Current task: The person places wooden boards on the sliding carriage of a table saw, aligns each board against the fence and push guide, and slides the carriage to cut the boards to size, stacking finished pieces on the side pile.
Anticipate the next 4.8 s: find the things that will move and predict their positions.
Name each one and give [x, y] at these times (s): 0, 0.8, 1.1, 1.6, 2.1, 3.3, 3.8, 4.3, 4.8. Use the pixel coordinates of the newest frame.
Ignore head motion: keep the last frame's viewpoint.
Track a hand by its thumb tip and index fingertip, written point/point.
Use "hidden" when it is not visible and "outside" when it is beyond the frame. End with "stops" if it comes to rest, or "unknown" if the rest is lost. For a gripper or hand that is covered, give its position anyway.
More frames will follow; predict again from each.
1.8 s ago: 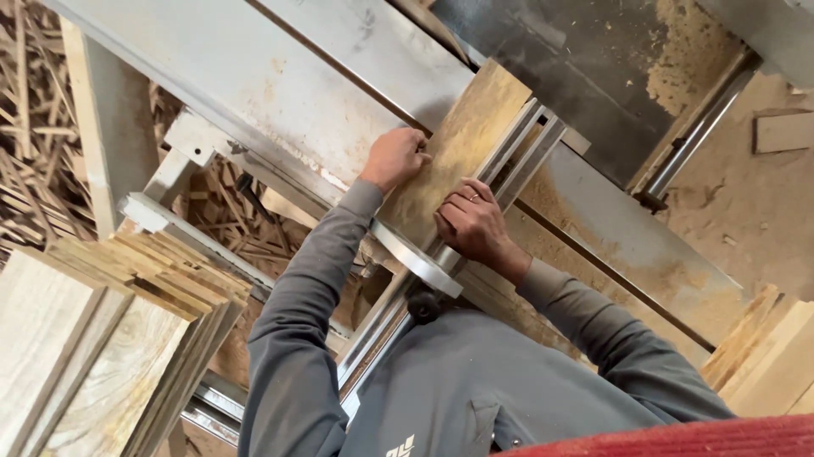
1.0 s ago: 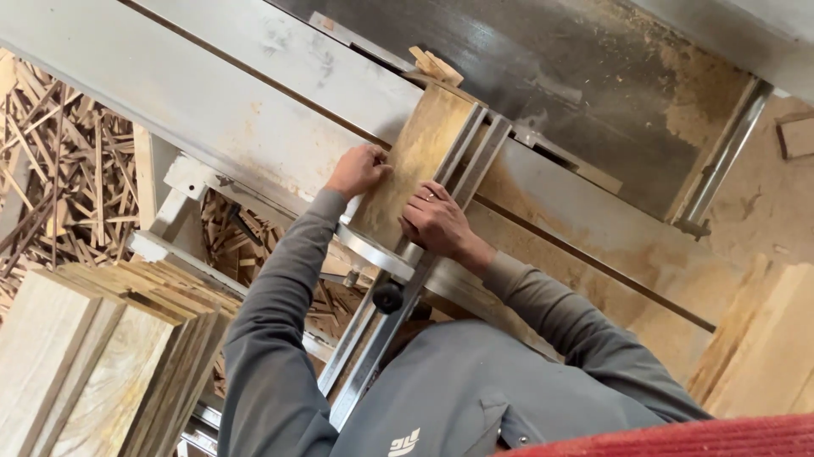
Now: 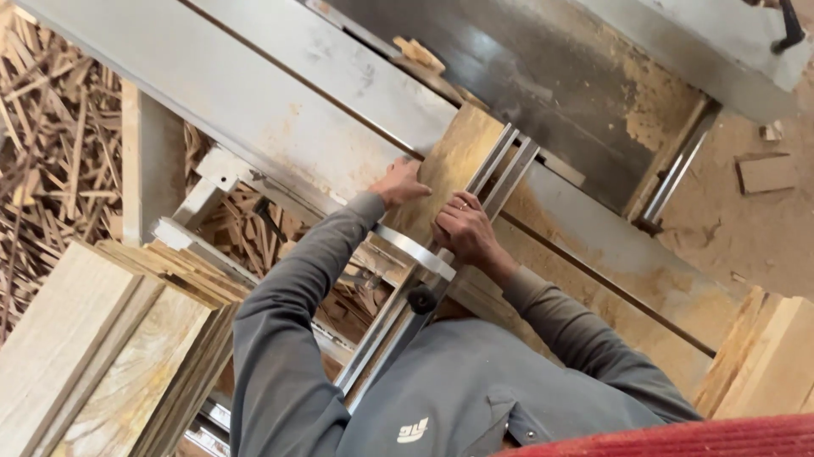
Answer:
yellow-stained wooden boards: [448, 175] [546, 108] [466, 143] [464, 162] [462, 168] [472, 152] [473, 157] [469, 158] [468, 164]
left hand: [432, 192]/[425, 167] [466, 127]/[466, 86] [410, 155]/[430, 145] [413, 209]/[420, 174] [413, 218]/[416, 190] [439, 195]/[430, 187] stops
right hand: [434, 222]/[442, 226] [508, 140]/[514, 116] [484, 146]/[477, 128] [504, 112]/[519, 80] [489, 124]/[498, 110] [459, 191]/[464, 172] [447, 206]/[452, 201] stops

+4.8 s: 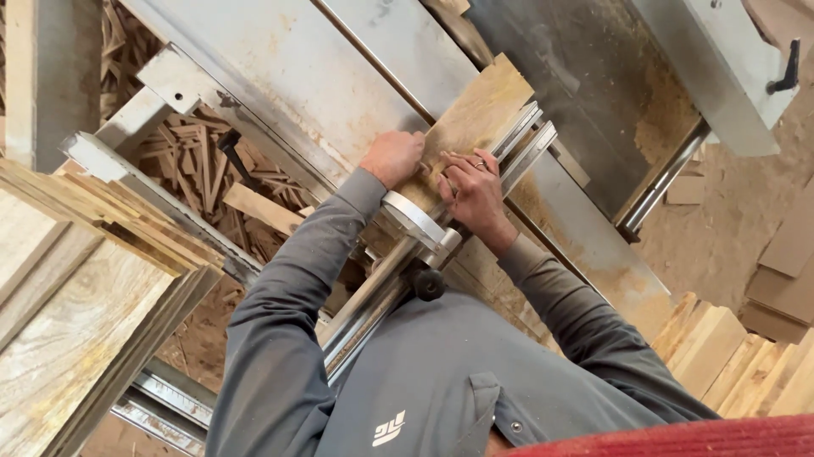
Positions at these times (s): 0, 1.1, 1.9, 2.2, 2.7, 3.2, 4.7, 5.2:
yellow-stained wooden boards: [468, 132] [447, 126] [439, 122] [425, 120] [455, 29] [108, 200] [72, 141] [72, 141]
metal sliding saw carriage with fence: [490, 185] [482, 173] [475, 171] [464, 166] [465, 147] [473, 129] [473, 129] [469, 136]
left hand: [422, 158]/[412, 147] [413, 158]/[397, 133] [406, 160]/[389, 133] [408, 168]/[397, 131] [423, 78]/[423, 50] [60, 321]/[29, 309] [303, 350]/[292, 336] [387, 347]/[400, 330]
right hand: [441, 176]/[447, 175] [432, 178]/[436, 177] [427, 177]/[432, 180] [425, 171]/[430, 174] [430, 147]/[435, 151] [435, 170]/[426, 170] [557, 370]/[596, 376] [600, 387]/[640, 414]

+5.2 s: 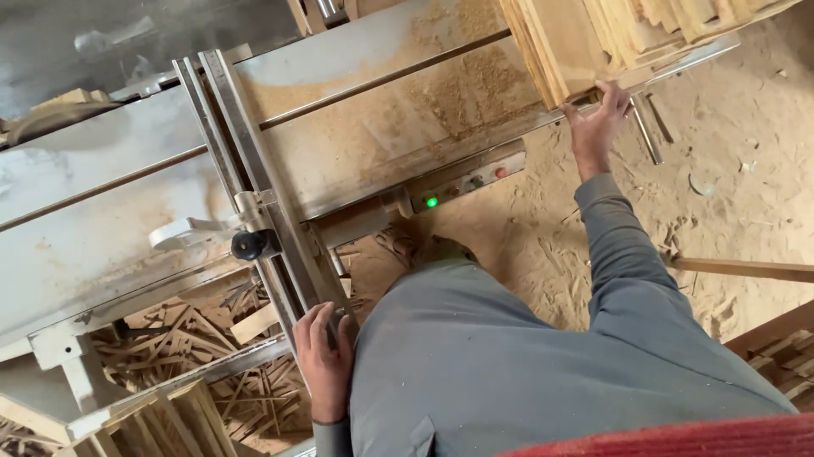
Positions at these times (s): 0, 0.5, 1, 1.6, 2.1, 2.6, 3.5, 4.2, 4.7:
pale tan wooden boards: [568, 44] [556, 30] [487, 78] [263, 106] outside [105, 156] [148, 179] [175, 155] [173, 161]
aluminium loop-shaped flip stop: [191, 234] [191, 234] [191, 234] [191, 234] [182, 234] [258, 211] [174, 247] stops
left hand: [344, 318]/[327, 303] [339, 299]/[329, 286] [355, 296]/[344, 284] [296, 142]/[254, 112] [5, 288]/outside [159, 195]/[108, 177] [200, 214]/[169, 191] [226, 223]/[204, 213] [218, 232]/[199, 221]
right hand: [555, 106]/[599, 78] [544, 103]/[568, 61] [528, 140]/[545, 119] [397, 136]/[373, 147] [235, 256]/[184, 217] [318, 204]/[313, 202] [216, 235]/[195, 221] [168, 75]/[160, 59] [179, 79]/[166, 67]

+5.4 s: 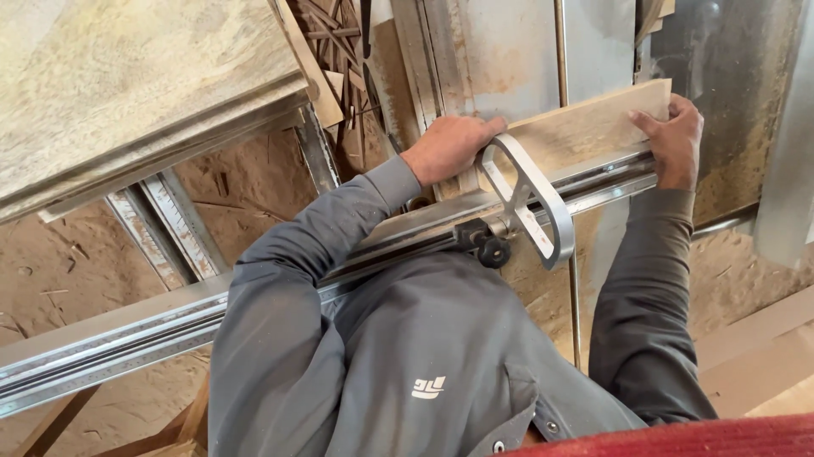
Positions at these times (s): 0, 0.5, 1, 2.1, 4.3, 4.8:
left hand: [480, 141]/[497, 129] [483, 141]/[495, 129] [465, 94]/[489, 65] [476, 177]/[493, 141] [490, 101]/[494, 83] [502, 117]/[502, 106]

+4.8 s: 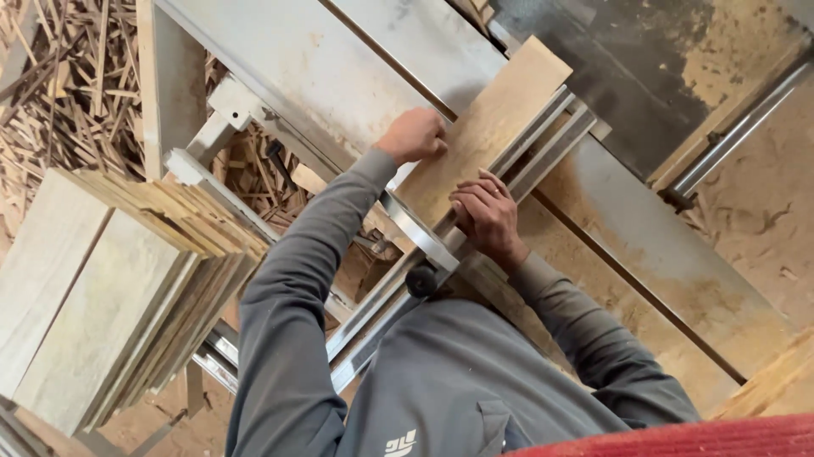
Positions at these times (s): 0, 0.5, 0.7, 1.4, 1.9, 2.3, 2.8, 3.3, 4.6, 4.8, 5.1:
pale tan wooden boards: [486, 129] [483, 134] [483, 135] [483, 130] [481, 127] [478, 132] [487, 116] [510, 80] [485, 134] stops
left hand: [441, 148]/[439, 140] [446, 150]/[442, 141] [444, 149]/[441, 140] [448, 137]/[444, 125] [451, 133]/[447, 121] [460, 142]/[455, 124] [477, 123]/[477, 112] [439, 57]/[464, 49] [450, 161]/[445, 136] [458, 146]/[446, 131] [451, 146]/[442, 137]
right hand: [455, 197]/[454, 196] [456, 196]/[456, 198] [455, 196]/[457, 198] [453, 194]/[458, 194] [454, 195]/[460, 194] [453, 194]/[457, 195] [487, 167]/[490, 159] [533, 86]/[535, 55] [521, 93]/[537, 65] [518, 93]/[537, 64] [511, 96]/[532, 68]

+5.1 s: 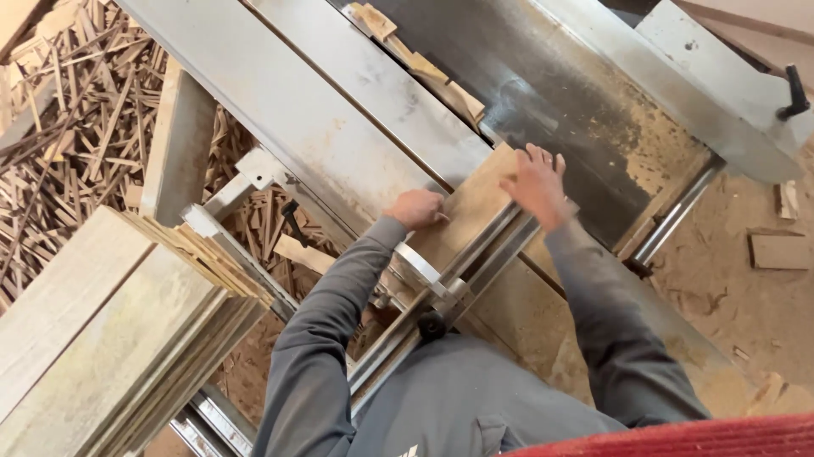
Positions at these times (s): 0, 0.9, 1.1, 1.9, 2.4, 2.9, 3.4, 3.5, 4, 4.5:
pale tan wooden boards: [471, 209] [471, 212] [470, 214] [473, 209] [505, 241] [537, 266] [554, 280] [556, 276] [521, 399] outside
metal sliding saw carriage with fence: [504, 239] [505, 242] [504, 242] [511, 240] [546, 274] [578, 302] [608, 332] [597, 325] [573, 312] [573, 312]
left hand: [445, 219]/[437, 212] [443, 222]/[430, 210] [443, 219]/[430, 208] [448, 215]/[434, 206] [478, 250]/[463, 230] [512, 291]/[494, 263] [537, 294]/[523, 280] [541, 285]/[527, 265] [493, 426]/[512, 408] outside
right hand: [497, 180]/[512, 160] [461, 236]/[464, 235] [461, 235]/[466, 237] [467, 241]/[475, 245] [501, 279]/[509, 281] [531, 305]/[539, 308] [548, 318]/[556, 321] [544, 314]/[552, 316] [625, 358]/[631, 322] [378, 434]/[370, 390]

